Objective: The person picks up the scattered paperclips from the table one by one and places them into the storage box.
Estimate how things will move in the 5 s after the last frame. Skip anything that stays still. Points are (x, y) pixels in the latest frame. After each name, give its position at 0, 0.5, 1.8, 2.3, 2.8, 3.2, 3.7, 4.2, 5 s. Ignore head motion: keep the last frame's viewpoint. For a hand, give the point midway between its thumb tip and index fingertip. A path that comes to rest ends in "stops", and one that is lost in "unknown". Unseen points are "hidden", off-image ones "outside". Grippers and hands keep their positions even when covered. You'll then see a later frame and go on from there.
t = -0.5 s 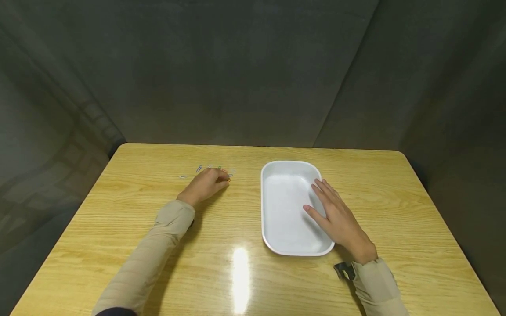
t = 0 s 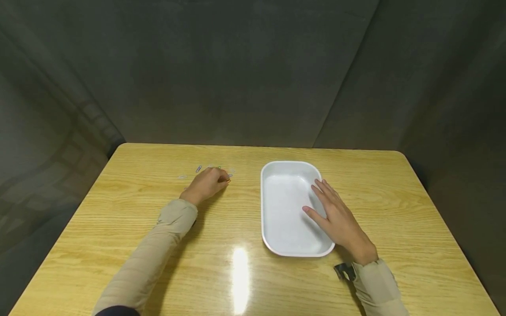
red paperclip: (228, 181) (228, 181) (229, 181) (233, 182) (239, 182) (247, 182) (260, 182) (275, 185) (285, 200)
left hand: (230, 184) (229, 184) (231, 181) (235, 184) (241, 183) (249, 182) (263, 182) (276, 188) (288, 202)

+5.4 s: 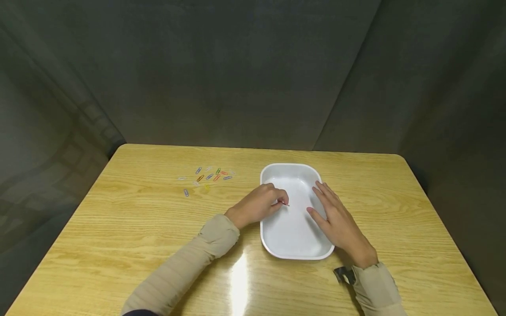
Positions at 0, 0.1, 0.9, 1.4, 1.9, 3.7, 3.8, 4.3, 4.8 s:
left hand: (288, 207) (288, 207) (287, 207) (285, 199) (269, 189) (220, 187) (218, 187) (212, 188) (209, 191)

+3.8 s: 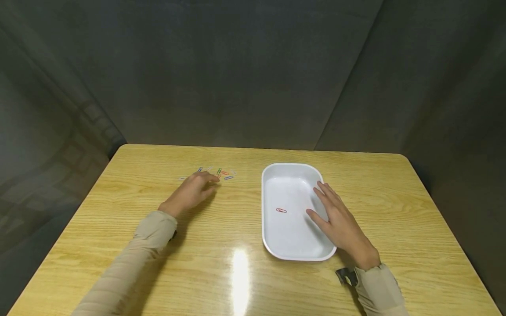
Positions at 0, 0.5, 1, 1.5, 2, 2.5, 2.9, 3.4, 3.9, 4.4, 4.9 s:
yellow paperclip: hidden hidden hidden hidden (211, 188) (212, 188) (217, 186) (224, 185) (233, 185) (242, 185) (253, 186)
left hand: (219, 187) (213, 188) (210, 191) (210, 191) (210, 192) (211, 192) (216, 189) (225, 188) (235, 187) (243, 186) (255, 187)

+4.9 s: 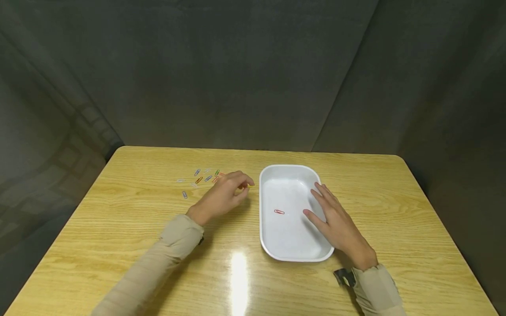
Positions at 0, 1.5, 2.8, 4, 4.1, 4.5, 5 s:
yellow paperclip: (251, 187) (285, 207) (286, 219) stops
left hand: (253, 188) (288, 209) (286, 218) (279, 202) (277, 201) (268, 196) (254, 192)

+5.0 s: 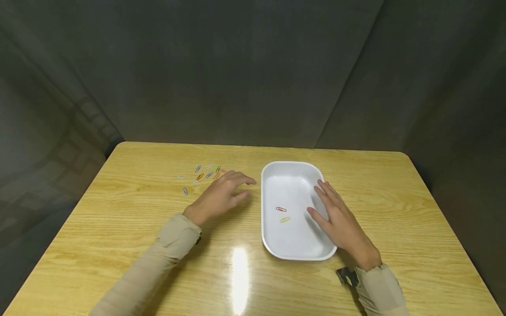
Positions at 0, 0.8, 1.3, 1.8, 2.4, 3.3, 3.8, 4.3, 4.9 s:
left hand: (255, 190) (226, 188) (210, 188) (197, 188) (190, 192) (187, 194) (185, 197) (185, 198) (191, 193)

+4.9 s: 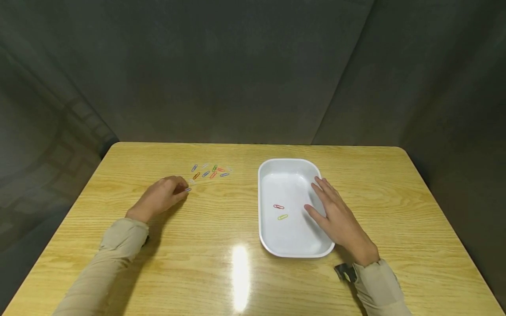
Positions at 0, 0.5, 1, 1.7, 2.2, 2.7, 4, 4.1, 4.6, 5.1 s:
blue paperclip: (188, 190) (188, 191) (189, 191) (194, 188) (209, 188) (222, 184) (258, 178) (262, 177) (277, 185) (284, 191)
left hand: (188, 193) (188, 194) (188, 194) (195, 191) (210, 189) (223, 186) (260, 178) (264, 178) (278, 186) (286, 191)

